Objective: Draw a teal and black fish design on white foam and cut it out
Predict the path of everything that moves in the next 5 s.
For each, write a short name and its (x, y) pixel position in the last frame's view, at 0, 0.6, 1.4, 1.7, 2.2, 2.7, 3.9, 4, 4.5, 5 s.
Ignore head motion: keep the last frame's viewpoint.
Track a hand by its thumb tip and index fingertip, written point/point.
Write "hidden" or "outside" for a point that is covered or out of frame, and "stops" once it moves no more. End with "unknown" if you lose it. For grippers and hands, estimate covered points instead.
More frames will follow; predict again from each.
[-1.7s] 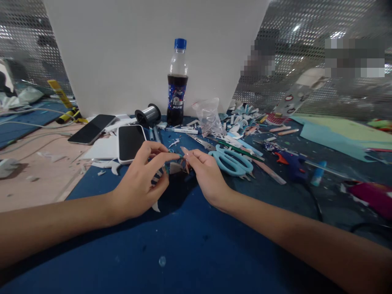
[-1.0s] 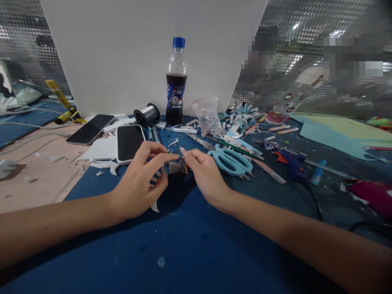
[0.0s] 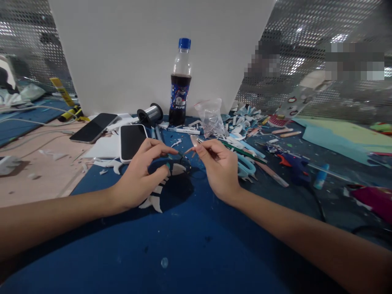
segmented white foam fish: (161, 185) (161, 185) (160, 186) (163, 188) (164, 187) (164, 188) (154, 193) (155, 192) (154, 186) (156, 187)
left hand: (162, 164)/(176, 155) (163, 165)/(179, 156) (163, 165)/(180, 154) (164, 167)/(177, 148) (168, 167)/(173, 147) (167, 168)/(174, 149) (171, 161)/(172, 143) (169, 160)/(169, 139) (164, 152)/(163, 139) (165, 153)/(171, 147)
right hand: (195, 142)/(190, 153) (193, 143)/(190, 155) (193, 143)/(190, 158) (199, 141)/(195, 155) (191, 165)/(191, 153) (191, 163)/(193, 154) (185, 140)/(186, 145) (184, 145)/(181, 150) (179, 161)/(171, 159) (182, 159)/(171, 157)

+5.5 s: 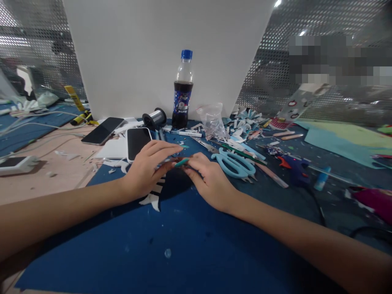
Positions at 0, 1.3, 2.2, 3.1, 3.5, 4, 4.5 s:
left hand: (175, 158)/(184, 151) (172, 156)/(164, 165) (169, 155)/(163, 169) (180, 163)/(174, 169) (184, 164)/(172, 174) (180, 158)/(170, 172) (177, 154)/(167, 170)
right hand: (184, 166)/(175, 174) (187, 166)/(183, 162) (188, 166)/(184, 164) (173, 175)/(177, 171) (175, 173)/(175, 177) (178, 168)/(178, 178) (179, 167)/(181, 178)

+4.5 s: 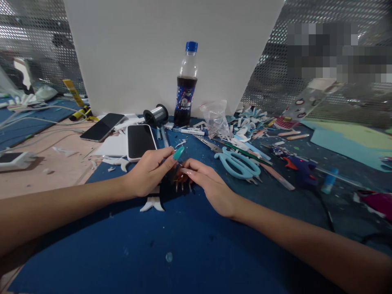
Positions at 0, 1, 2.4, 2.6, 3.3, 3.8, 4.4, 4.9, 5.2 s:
segmented white foam fish: (154, 194) (155, 194) (154, 194) (157, 195) hidden (280, 142) hidden hidden hidden
white foam sheet: (114, 146) (114, 146) (114, 146) (114, 146) (114, 146) (114, 146) (114, 146) (104, 131) (98, 122)
left hand: (180, 153)/(169, 170) (183, 154)/(171, 169) (179, 158)/(173, 165) (179, 159)/(172, 167) (184, 171)/(178, 187) (285, 108)/(273, 103) (166, 125)/(163, 119) unknown
right hand: (181, 167)/(184, 179) (176, 173)/(179, 178) (174, 175)/(178, 182) (173, 177)/(177, 180) (182, 161)/(185, 164) (174, 158)/(169, 153) (176, 161)/(171, 158) (174, 174)/(179, 172) (174, 175)/(179, 174)

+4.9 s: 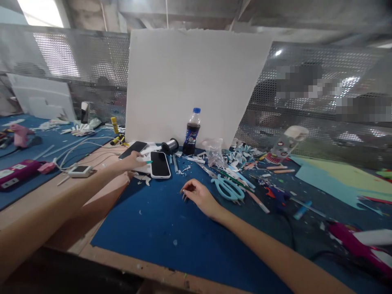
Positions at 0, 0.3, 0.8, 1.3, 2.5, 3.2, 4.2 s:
white foam sheet: (142, 159) (139, 154) (136, 145) (191, 188) (191, 206) (191, 203) (191, 203)
right hand: (180, 191)/(184, 190) (180, 191)/(183, 191) (179, 191)/(184, 191) (199, 172)/(194, 179) (207, 171)/(211, 176) (197, 179)/(198, 179) (195, 189)/(195, 189)

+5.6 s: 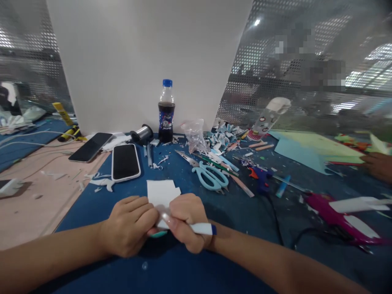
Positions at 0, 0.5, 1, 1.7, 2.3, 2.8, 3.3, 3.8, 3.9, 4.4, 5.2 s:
white foam sheet: (163, 197) (166, 207) (167, 202) (168, 205) (168, 213) stops
white acrylic marker with blue end: (189, 226) (205, 179) (198, 172) (172, 171) (170, 182) (170, 179) (176, 176) (169, 182) stops
translucent marker cap: hidden (149, 217) (156, 220) (158, 234) (159, 251) (155, 257) (159, 253) stops
left hand: (144, 218)/(144, 222) (153, 249)/(154, 222) (156, 234)/(155, 228) (153, 247)/(154, 248) (162, 237)/(183, 232) (162, 240)/(160, 275) (166, 233)/(181, 247) (165, 233)/(184, 240) (164, 233)/(183, 242) (163, 237)/(176, 252) (162, 235)/(174, 253)
right hand: (171, 216)/(197, 223) (192, 165)/(198, 192) (189, 159)/(193, 176) (159, 161)/(167, 171) (152, 177)/(171, 184) (151, 173)/(173, 183) (156, 167)/(176, 180) (150, 178)/(172, 186) (150, 177)/(172, 186) (148, 180)/(168, 188) (148, 179)/(171, 189)

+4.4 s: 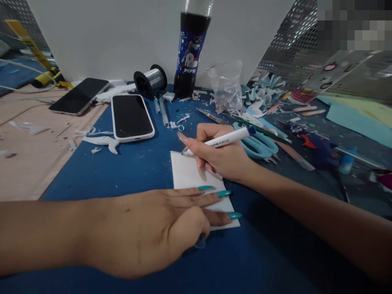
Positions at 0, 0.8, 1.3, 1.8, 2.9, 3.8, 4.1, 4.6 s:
white acrylic marker with blue end: (219, 141) (222, 141) (220, 142) (219, 143) (217, 150) (222, 142) stops
left hand: (215, 229)/(221, 242) (208, 224)/(216, 239) (210, 217)/(222, 231) (212, 222)/(228, 225) (208, 224)/(224, 224) (210, 218)/(225, 224) (213, 218)/(226, 224) (207, 219)/(222, 221)
right hand: (176, 139)/(205, 154) (175, 137)/(210, 156) (174, 140)/(210, 154) (176, 142)/(210, 155) (174, 154)/(209, 162) (176, 137)/(210, 155) (176, 139)/(210, 156) (182, 139)/(210, 157)

